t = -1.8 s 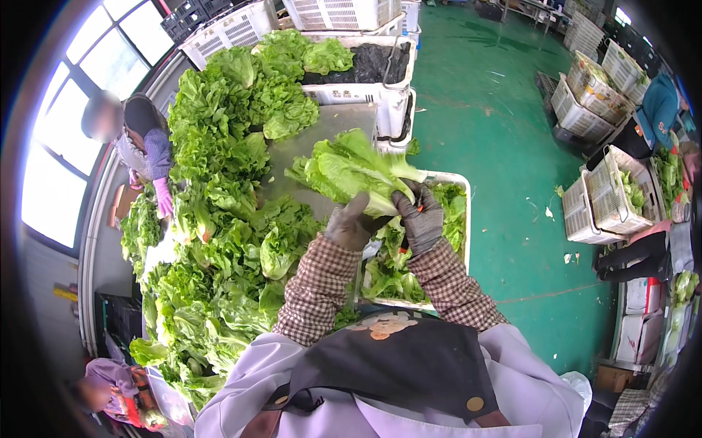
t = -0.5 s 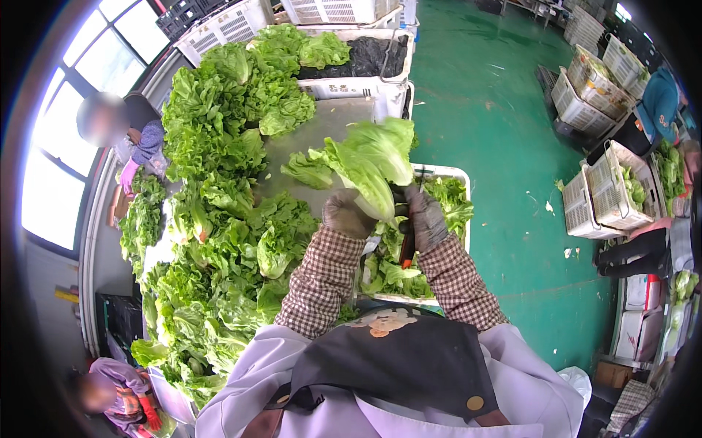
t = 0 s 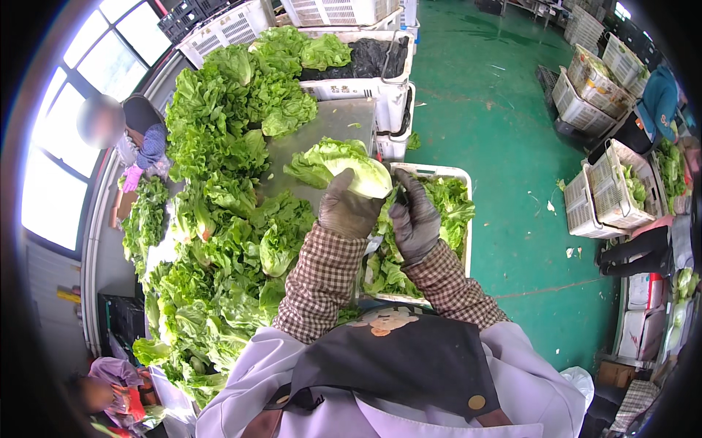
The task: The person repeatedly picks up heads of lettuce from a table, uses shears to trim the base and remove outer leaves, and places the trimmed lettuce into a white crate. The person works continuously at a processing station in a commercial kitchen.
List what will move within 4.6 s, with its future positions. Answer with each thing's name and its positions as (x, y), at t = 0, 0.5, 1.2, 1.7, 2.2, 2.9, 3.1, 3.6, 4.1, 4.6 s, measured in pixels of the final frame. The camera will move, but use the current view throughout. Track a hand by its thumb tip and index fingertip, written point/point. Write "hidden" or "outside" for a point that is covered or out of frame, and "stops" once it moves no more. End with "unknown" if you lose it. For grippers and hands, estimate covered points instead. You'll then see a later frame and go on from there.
slender romaine lettuce head: (353, 171) (338, 172) (327, 174) (321, 182) (171, 268) (165, 320) (163, 311) (166, 311) hidden hidden
leafy romaine lettuce head: hidden hidden hidden hidden hidden (196, 270) (196, 270) (197, 278) (168, 278) (324, 202)
orange and black cutting tool: (401, 199) (407, 212) (405, 241) (385, 216) (434, 260) (433, 265) (432, 266) (431, 269) (401, 272) (379, 234)
left hand: (348, 173)/(363, 160) (331, 175)/(348, 156) (323, 194)/(341, 138) (313, 195)/(339, 150) (182, 274)/(181, 264) (186, 323)/(178, 327) (186, 305)/(170, 316) (205, 301)/(181, 300) (181, 281)/(153, 273) (326, 219)/(334, 186)
right hand: (391, 209)/(401, 170) (408, 192)/(407, 169) (394, 205)/(384, 205) (393, 214)/(389, 197) (425, 218)/(430, 227) (409, 224)/(411, 229) (410, 227)/(412, 232) (412, 234)/(412, 239) (380, 254)/(385, 253) (374, 238)/(382, 224)

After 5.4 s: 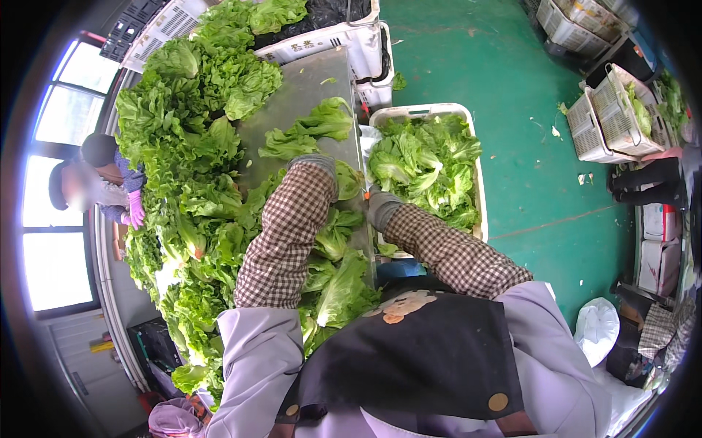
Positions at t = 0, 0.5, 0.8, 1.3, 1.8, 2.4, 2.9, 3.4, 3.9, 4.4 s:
leafy romaine lettuce head: (338, 182) (336, 184) (331, 188) (328, 182) (334, 157) (305, 111) (304, 134) (314, 122) (327, 127) (310, 124)
orange and black cutting tool: (366, 197) (364, 195) (359, 193) (378, 202) (389, 192) (403, 161) (430, 107) (405, 120) (427, 132) (449, 148)
ruffled lettuce leaf: hidden hidden hidden hidden hidden hidden hidden (344, 78) (359, 69) (410, 90)
left hand: (327, 195)/(320, 168) (340, 205)/(324, 162) (357, 210)/(327, 173) (335, 198)/(311, 177) (338, 182)/(319, 148) (253, 146)/(295, 114) (258, 142)/(296, 109) (312, 141)/(323, 111) (307, 156)/(339, 105) (294, 163)/(320, 111)
right hand: (364, 208)/(375, 197) (363, 208)/(370, 202) (364, 208)/(369, 199) (368, 211)/(373, 202) (367, 161)/(373, 164) (363, 176)/(357, 113) (402, 116)/(411, 84) (383, 118)/(385, 91) (400, 111)/(403, 110) (422, 114)/(425, 115)

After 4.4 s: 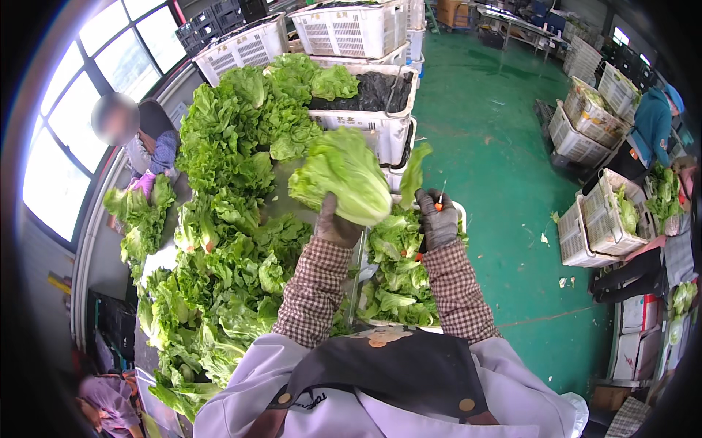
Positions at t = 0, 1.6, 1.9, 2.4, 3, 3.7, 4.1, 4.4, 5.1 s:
leafy romaine lettuce head: (342, 177) (355, 176) (350, 184) (345, 194) (332, 184) (352, 186) (335, 187) (332, 191) (338, 185)
orange and black cutting tool: (432, 219) (403, 223) (405, 229) hidden hidden (400, 258) (392, 218) (415, 234) hidden
broad lettuce leaf: hidden (373, 169) (397, 178) (414, 176) hidden hidden hidden hidden hidden
long lettuce leaf: hidden hidden hidden hidden hidden (371, 174) (356, 170) (437, 160) hidden
left hand: (329, 194)/(352, 171) (384, 208)/(349, 177) (376, 208)/(340, 183) (349, 192)/(359, 191) (344, 186)/(346, 181) (341, 201)/(364, 182) (362, 205)/(362, 186) (346, 206)/(354, 186) (360, 214)/(365, 179)
right hand: (418, 190)/(420, 193) (381, 215)/(396, 192) (388, 214)/(400, 198) (409, 200)/(419, 199) (377, 216)/(382, 193) (399, 198)/(390, 201) (374, 212)/(389, 195) (432, 183)/(424, 191) (390, 206)/(396, 197)

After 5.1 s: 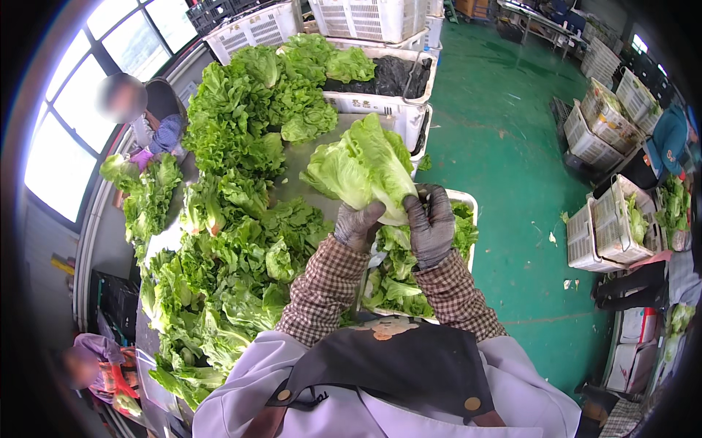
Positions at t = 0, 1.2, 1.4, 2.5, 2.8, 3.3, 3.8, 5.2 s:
leafy romaine lettuce head: (356, 173) (351, 183) (335, 183) (367, 186) (366, 191) (364, 181) (366, 193) (199, 103)
orange and black cutting tool: hidden hidden (430, 228) (424, 236) (427, 237) (423, 210) hidden (402, 231)
pale green lettuce leaf: (384, 164) (369, 175) (460, 144) hidden hidden hidden hidden hidden
white-ribbed lettuce leaf: hidden hidden hidden (384, 174) (434, 153) hidden hidden hidden
small lettuce leaf: hidden hidden hidden hidden hidden (380, 172) (393, 173) (346, 243)
left hand: (379, 206)/(384, 168) (368, 205)/(386, 174) (351, 201)/(368, 169) (383, 226)/(389, 184) (373, 216)/(380, 182) (387, 200)/(383, 180) (387, 209)/(379, 184) (349, 269)/(341, 215)
right hand: (410, 198)/(416, 189) (416, 204)/(418, 190) (441, 184)/(436, 192) (424, 205)/(420, 193) (447, 194)/(437, 191) (408, 203)/(421, 185) (416, 198)/(418, 198) (405, 204)/(414, 188)

